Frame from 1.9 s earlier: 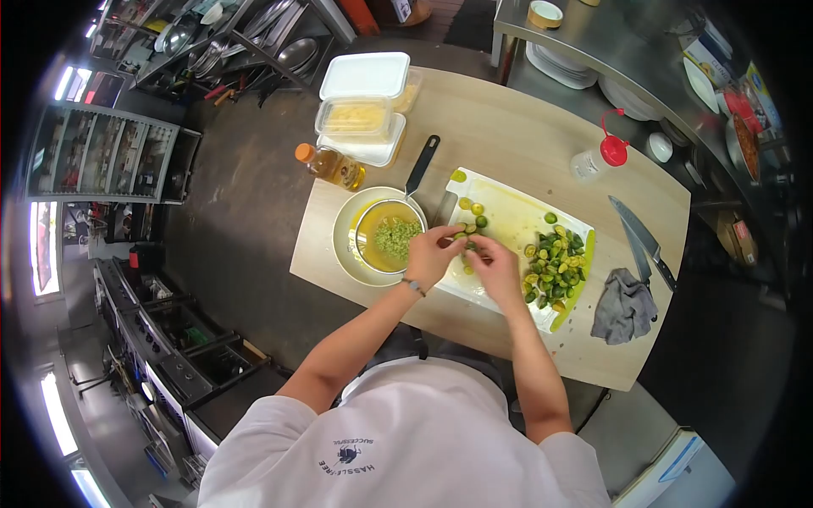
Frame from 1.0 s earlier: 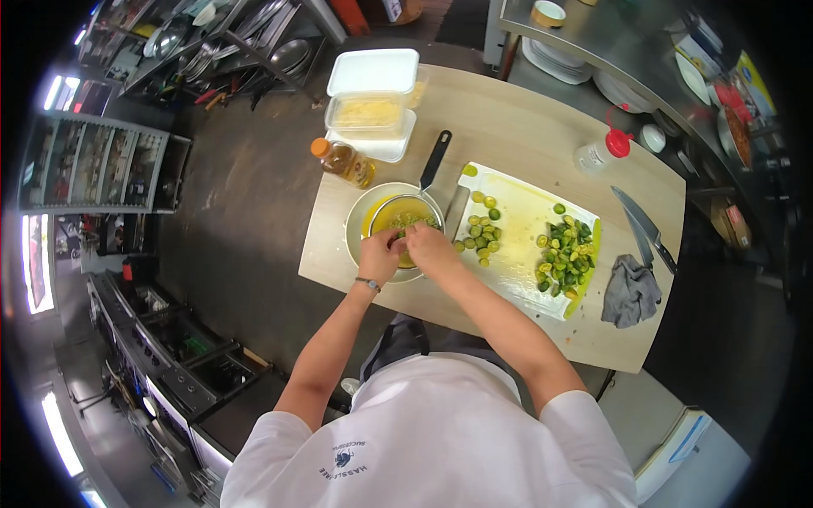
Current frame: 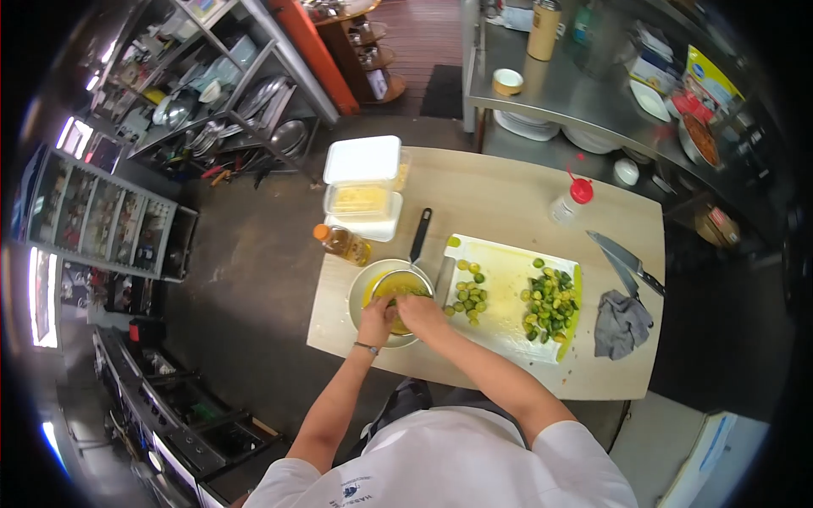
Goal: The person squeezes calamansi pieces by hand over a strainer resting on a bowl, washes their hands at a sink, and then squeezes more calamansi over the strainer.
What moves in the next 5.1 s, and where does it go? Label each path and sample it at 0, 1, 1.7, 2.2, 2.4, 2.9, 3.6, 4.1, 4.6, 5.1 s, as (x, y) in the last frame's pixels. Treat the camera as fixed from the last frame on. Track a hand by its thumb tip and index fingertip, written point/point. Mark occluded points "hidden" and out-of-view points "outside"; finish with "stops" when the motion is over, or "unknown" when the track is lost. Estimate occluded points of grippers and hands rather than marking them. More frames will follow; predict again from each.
handful of calamansi halves: (393, 305) hidden (448, 318) (545, 332) hidden hidden hidden hidden hidden hidden
handful of calamansi halves: (469, 268) (469, 268) (469, 268) (469, 268) (469, 268) (468, 269) (432, 297) (406, 310) hidden hidden
left hand: (391, 308)/(393, 299) (386, 308)/(392, 301) (448, 317)/(450, 306) (537, 337)/(539, 327) (513, 330)/(515, 323) (463, 269)/(463, 266) (430, 297)/(434, 288) (399, 305)/(397, 297) (397, 316)/(399, 314) (402, 313)/(403, 310)
right hand: (404, 308)/(407, 306) (400, 309)/(402, 312) (456, 321)/(454, 313) (552, 342)/(555, 333) (540, 329)/(540, 324) (476, 275)/(481, 267) (439, 301)/(438, 287) (400, 319)/(396, 304) (410, 300)/(412, 297) (406, 307)/(410, 306)

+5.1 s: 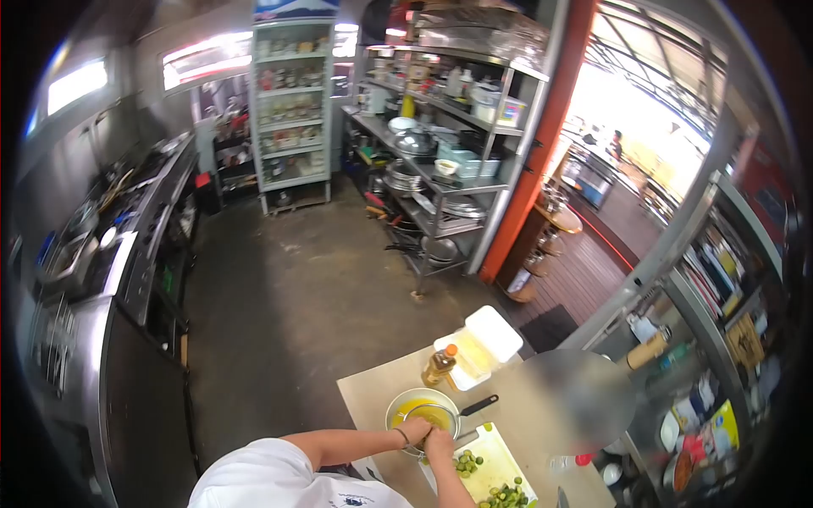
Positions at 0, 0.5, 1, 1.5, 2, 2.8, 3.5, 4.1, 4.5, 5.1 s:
handful of calamansi halves: hidden hidden hidden hidden hidden hidden (482, 465) (483, 478) (462, 451) (430, 433)
left hand: (425, 433)/(425, 432) (426, 432)/(424, 431) (431, 428)/(431, 427) (431, 435)/(430, 430) (425, 437)/(427, 432) outside (480, 464)/(488, 460) (485, 478)/(487, 474) (460, 445)/(459, 447) (431, 425)/(431, 423)
right hand: (432, 432)/(432, 434) (432, 435)/(431, 437) (436, 436)/(437, 438) (436, 433)/(435, 435) (431, 435)/(430, 436) outside (471, 477)/(479, 471) (483, 479)/(487, 474) (464, 453)/(469, 446) (431, 432)/(437, 424)

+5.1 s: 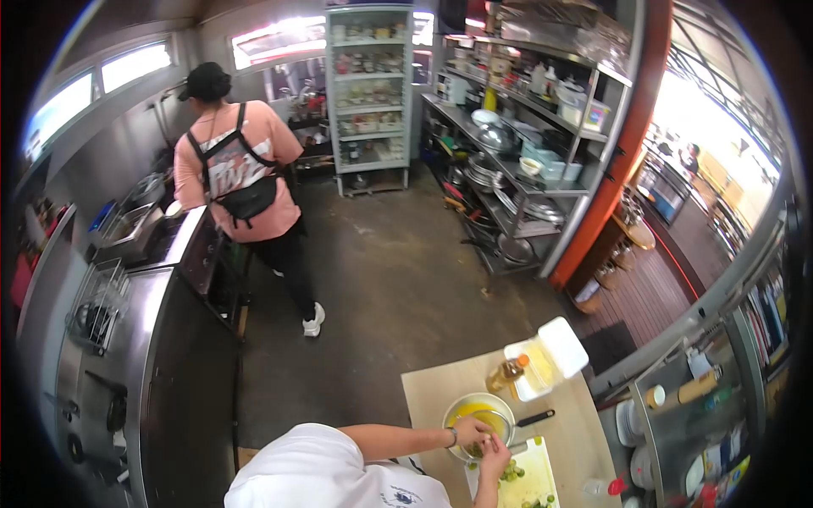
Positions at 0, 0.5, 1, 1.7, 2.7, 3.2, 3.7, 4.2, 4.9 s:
handful of calamansi halves: (484, 439) (480, 437) (479, 436) (482, 435) (484, 438) (479, 442) (479, 440) (483, 440) outside
left hand: (486, 432)/(486, 430) (482, 435)/(484, 431) (474, 437)/(473, 434) (477, 433)/(476, 433) (480, 437)/(479, 436) (474, 440)/(474, 439) (476, 436)/(481, 434) (480, 433)/(483, 431) outside
right hand: (485, 439)/(492, 432) (485, 435)/(488, 430) (477, 437)/(484, 437) (483, 435)/(489, 437) (487, 437)/(490, 442) (484, 442)/(484, 442) (488, 440)/(490, 444) (490, 443)/(491, 447) outside

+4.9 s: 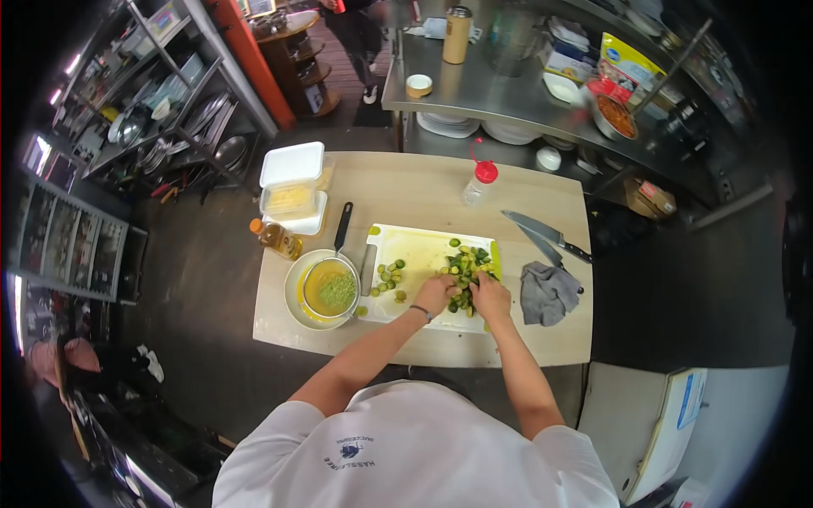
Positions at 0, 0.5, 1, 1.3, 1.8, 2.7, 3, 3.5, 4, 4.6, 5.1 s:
handful of calamansi halves: hidden (397, 289) (397, 284) (399, 282) (402, 284) (414, 292) (411, 288) (409, 287) (411, 287) hidden hidden
left hand: (457, 289)/(454, 282) (388, 280)/(385, 276) (391, 288)/(388, 284) (397, 292)/(393, 291) (400, 287)/(396, 286) (410, 296)/(413, 289) (407, 295)/(410, 288) (405, 293)/(408, 286) (406, 292)/(407, 287) (410, 296)/(409, 289) (395, 289)/(393, 284)
right hand: (472, 284)/(480, 279) (401, 307)/(402, 295) (399, 299)/(399, 290) (401, 299)/(404, 290) (407, 288)/(405, 284) (416, 294)/(413, 297) (413, 292)/(410, 295) (410, 289)/(408, 294) (411, 290)/(410, 294) (412, 289)/(407, 288) (401, 284)/(396, 283)

